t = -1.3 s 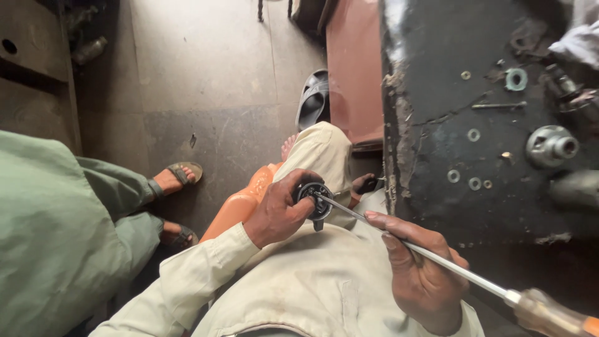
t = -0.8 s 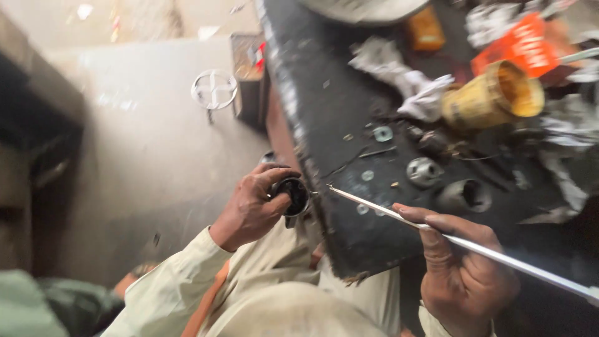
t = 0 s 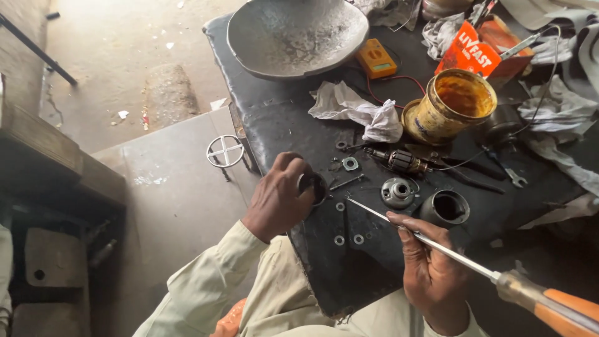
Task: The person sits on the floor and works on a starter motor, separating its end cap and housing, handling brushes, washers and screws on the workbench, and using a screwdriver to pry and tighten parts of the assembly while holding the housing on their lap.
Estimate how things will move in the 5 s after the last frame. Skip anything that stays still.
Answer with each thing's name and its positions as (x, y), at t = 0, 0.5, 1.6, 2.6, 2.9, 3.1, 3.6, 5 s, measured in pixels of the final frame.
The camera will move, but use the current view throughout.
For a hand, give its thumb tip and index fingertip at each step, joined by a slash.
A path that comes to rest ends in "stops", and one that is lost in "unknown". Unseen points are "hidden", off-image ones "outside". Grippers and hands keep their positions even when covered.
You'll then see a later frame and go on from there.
round black motor end cap: (313, 188) (312, 182) (304, 176) stops
long screwdriver with orange handle: (477, 268) (483, 267) (544, 300) (494, 173) (496, 152) (497, 148) stops
tiny metal brush spring: (348, 197) hidden hidden hidden hidden hidden (347, 223) (339, 228)
left hand: (309, 189)/(304, 171) (301, 181)/(299, 182) (343, 220)/(350, 225) (335, 219)/(338, 225) (336, 217)/(340, 222) (341, 216)/(346, 224) (340, 220)/(347, 231) (331, 236)/(329, 195)
right hand: (402, 231)/(405, 221) (398, 232)/(401, 220) (438, 259)/(437, 250) (484, 165)/(492, 161) (486, 142)/(496, 140) (495, 147)/(508, 146) (354, 238)/(356, 224) (345, 234)/(346, 227)

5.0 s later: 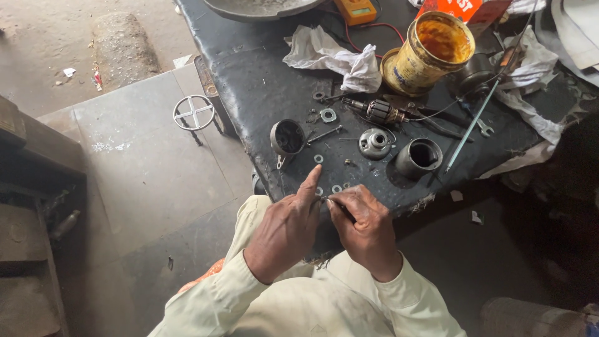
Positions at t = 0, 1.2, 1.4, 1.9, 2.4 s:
round black motor end cap: (287, 138) (287, 138) (287, 138) (270, 174) (242, 241)
tiny metal brush spring: (325, 198) hidden hidden (290, 158) (245, 231)
left hand: (316, 207)/(314, 165) (313, 213)/(325, 159) (294, 187)/(297, 158) (283, 194)/(264, 158) (258, 258)/(234, 225)
right hand: (331, 204)/(332, 197) (324, 214)/(322, 203) (327, 190)/(328, 182) (295, 165)/(295, 156) (255, 234)/(248, 226)

